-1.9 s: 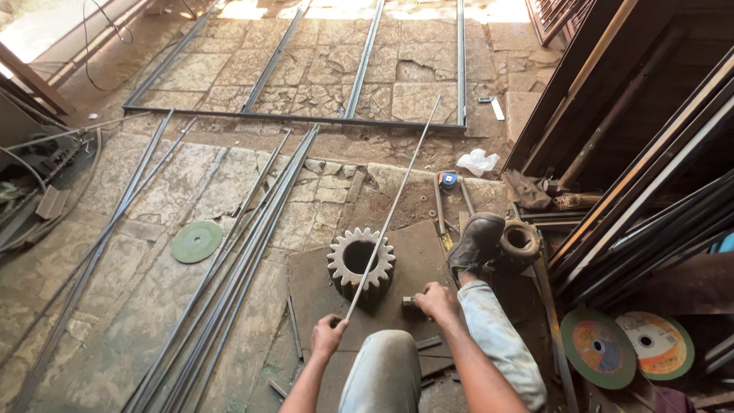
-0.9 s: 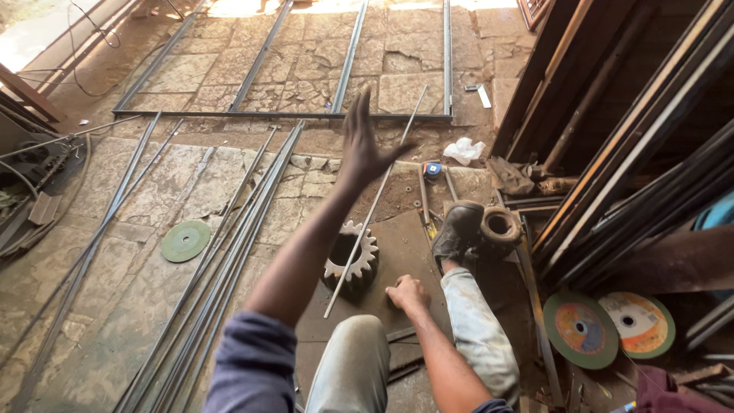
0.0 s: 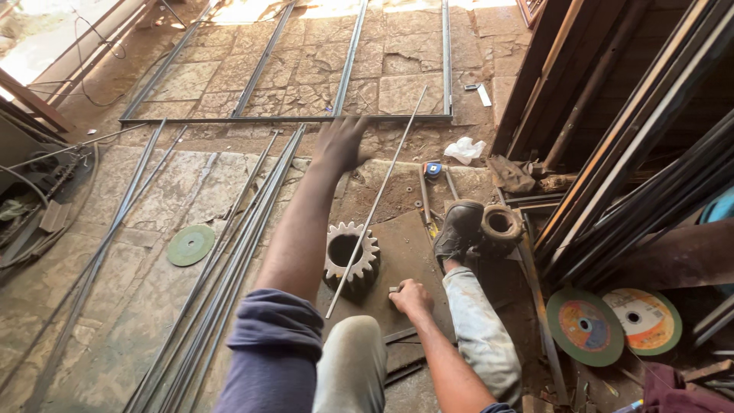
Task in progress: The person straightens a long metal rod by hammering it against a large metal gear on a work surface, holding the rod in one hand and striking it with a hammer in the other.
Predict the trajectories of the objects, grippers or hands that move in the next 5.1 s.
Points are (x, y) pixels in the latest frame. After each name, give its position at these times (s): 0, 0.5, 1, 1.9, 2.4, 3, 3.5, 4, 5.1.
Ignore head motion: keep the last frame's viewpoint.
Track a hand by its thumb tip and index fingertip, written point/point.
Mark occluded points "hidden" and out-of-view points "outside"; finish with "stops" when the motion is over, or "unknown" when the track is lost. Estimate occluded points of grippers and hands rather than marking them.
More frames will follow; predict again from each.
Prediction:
long thin metal rod: (376, 201) (376, 201) (376, 201) (376, 191) (371, 200) (372, 197) (373, 200) (375, 203) (394, 183)
left hand: (372, 161)/(369, 117) (334, 224)/(317, 187) (372, 125)/(374, 86) (337, 298)/(335, 308) (327, 316)/(328, 331) (330, 311)/(322, 307) (333, 311)/(336, 312) (356, 298)/(360, 309) (394, 251)/(421, 243)
right hand: (392, 295)/(398, 290) (388, 291)/(396, 288) (395, 292)/(401, 289) (397, 284)/(403, 285) (395, 286)/(400, 288) (393, 291)/(400, 291) (392, 293)/(400, 291) (390, 293)/(398, 291) (423, 268)/(431, 254)

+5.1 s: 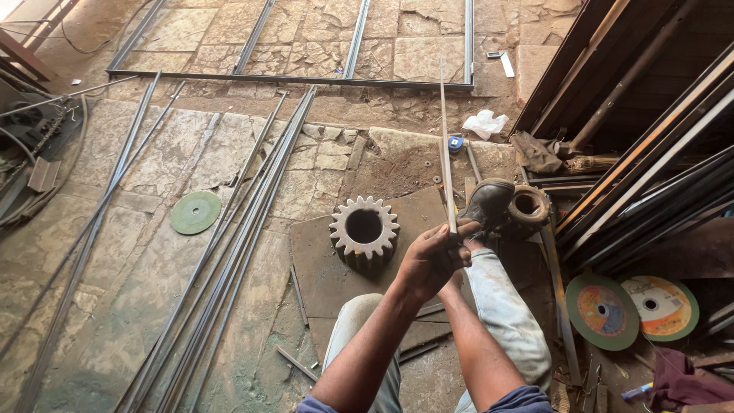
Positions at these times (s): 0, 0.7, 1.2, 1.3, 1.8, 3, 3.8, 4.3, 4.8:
long thin metal rod: (445, 155) (457, 125) (462, 129) (454, 134) (392, 189) (398, 198) (399, 198) (454, 200) (455, 199)
hammer: hidden hidden hidden hidden (427, 298) (411, 253) (444, 301) (456, 321) (466, 322)
left hand: (443, 228)/(468, 220) (463, 177)/(489, 183) (471, 170)/(493, 187) (453, 183)/(480, 196) (357, 283)/(361, 297) (355, 303)/(357, 310) (372, 303)/(378, 308) (456, 296)/(475, 262) (459, 300)/(479, 258)
right hand: (456, 243)/(465, 229) (424, 265)/(439, 249) (426, 266)/(440, 259) (427, 276)/(442, 272) (428, 318)/(429, 317) (423, 274)/(428, 270) (434, 325)/(442, 325) (441, 314)/(450, 304) (465, 296)/(459, 291)

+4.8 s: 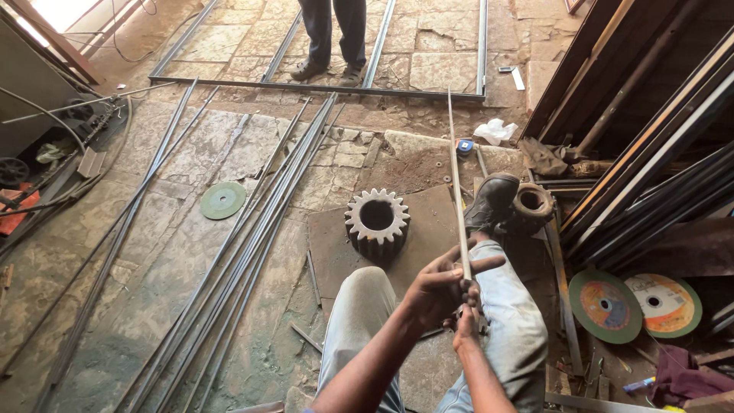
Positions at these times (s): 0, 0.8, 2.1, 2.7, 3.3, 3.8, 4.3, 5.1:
long thin metal rod: (456, 186) (451, 177) (453, 179) (454, 181) (455, 176) (458, 175) (457, 165) (469, 154)
hammer: (468, 315) (458, 298) (462, 297) (467, 303) (472, 296) (472, 302) (472, 301) (460, 295)
left hand: (457, 273)/(477, 240) (441, 250)/(465, 219) (446, 256)/(468, 225) (452, 258)/(472, 226) (455, 247)/(476, 216) (455, 245)/(477, 213) (449, 234)/(476, 214) (489, 202)/(505, 214)
right hand: (468, 290)/(463, 287) (461, 294)/(457, 288) (470, 293)/(465, 282) (464, 293)/(466, 284) (463, 295)/(461, 285) (466, 294)/(460, 285) (475, 293)/(458, 287) (476, 306)/(464, 298)

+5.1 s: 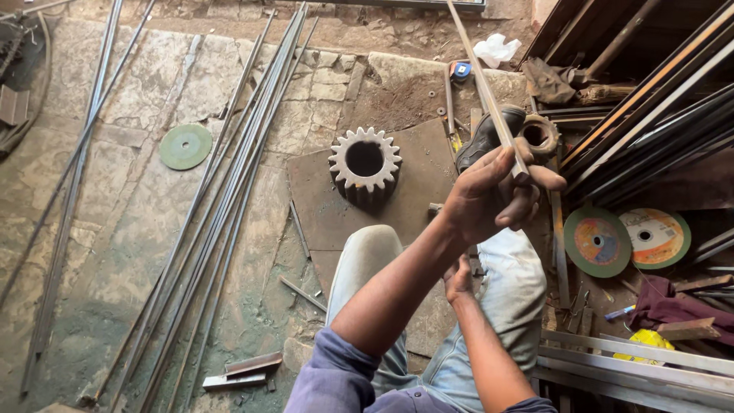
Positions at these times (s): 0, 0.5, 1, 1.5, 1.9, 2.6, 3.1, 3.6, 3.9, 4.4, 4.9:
long thin metal rod: (482, 86) (401, 132) (389, 160) (413, 116) (402, 142) (345, 238) (332, 272) (357, 216) (372, 125) (381, 111) (446, 68)
hammer: (450, 235) (444, 237) (442, 241) (444, 249) (444, 188) (414, 159) (414, 153) (414, 215) (416, 218) (421, 229) (435, 256)
left hand: (502, 149)/(520, 163) (383, 194)/(384, 214) (319, 311)/(320, 320) (377, 199)/(376, 205) (353, 233)/(354, 237) (324, 274)/(321, 274) (295, 346)/(292, 342) (324, 298)/(319, 299) (340, 234)/(334, 220) (343, 237)/(345, 248) (447, 169)/(475, 143)
right hand: (466, 246)/(453, 238) (467, 247)/(444, 244) (441, 253)/(449, 250) (432, 265)/(428, 275) (444, 232)/(443, 241) (426, 196)/(426, 202) (427, 191)/(424, 199) (426, 237)/(432, 242) (431, 239)/(434, 255) (428, 257)/(434, 264) (427, 257)/(432, 264)

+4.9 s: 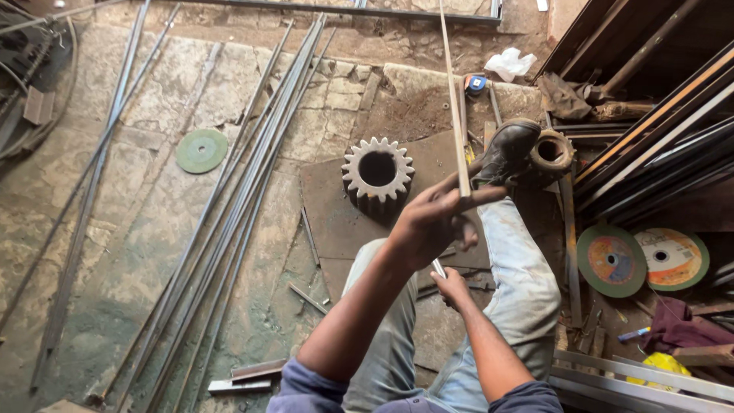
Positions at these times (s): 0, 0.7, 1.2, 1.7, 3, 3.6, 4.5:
long thin metal rod: (452, 98) (503, 84) (476, 84) (399, 119) (415, 89) (407, 133) (410, 131)
hammer: (439, 270) (420, 237) (424, 243) (417, 236) (442, 227) (458, 183) (423, 197)
left hand: (450, 195)/(479, 168) (515, 142)/(541, 149) (480, 146)/(513, 157) (359, 258)/(363, 271) (370, 224)/(371, 235) (368, 231)/(369, 241) (378, 210)/(378, 226)
right hand: (430, 270)/(436, 278) (432, 278)/(437, 282) (431, 275)/(431, 275) (429, 275)/(433, 284) (443, 243)/(439, 255) (450, 206)/(445, 209) (424, 212)/(426, 228)

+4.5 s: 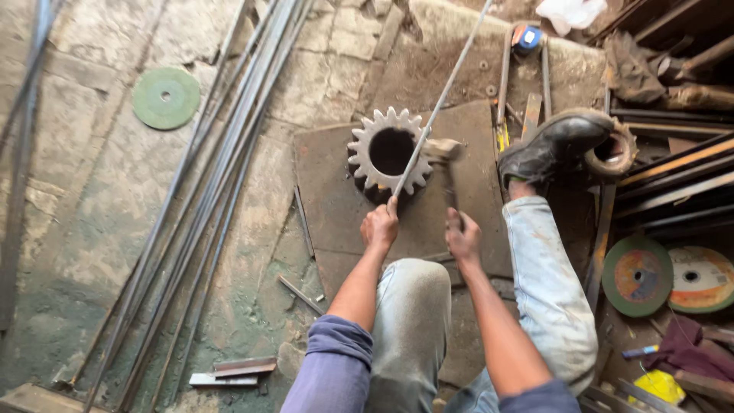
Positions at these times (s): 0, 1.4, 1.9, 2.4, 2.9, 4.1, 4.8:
long thin metal rod: (443, 96) (594, 185) outside (444, 122) (387, 175) (363, 233) (337, 267)
hammer: (451, 189) (497, 270) (494, 271) (486, 243) (488, 241) (485, 180) (450, 162)
left hand: (392, 197)/(389, 213) (566, 278)/(597, 296) (720, 279)/outside (403, 211)/(409, 222) (326, 325)/(320, 345) (337, 270)/(334, 272) (300, 329)/(298, 330)
right hand: (450, 210)/(448, 226) (501, 254)/(491, 248) (502, 257)/(491, 246) (500, 256)/(493, 245) (502, 255)/(495, 244) (478, 233)/(474, 222) (463, 207)/(463, 203)

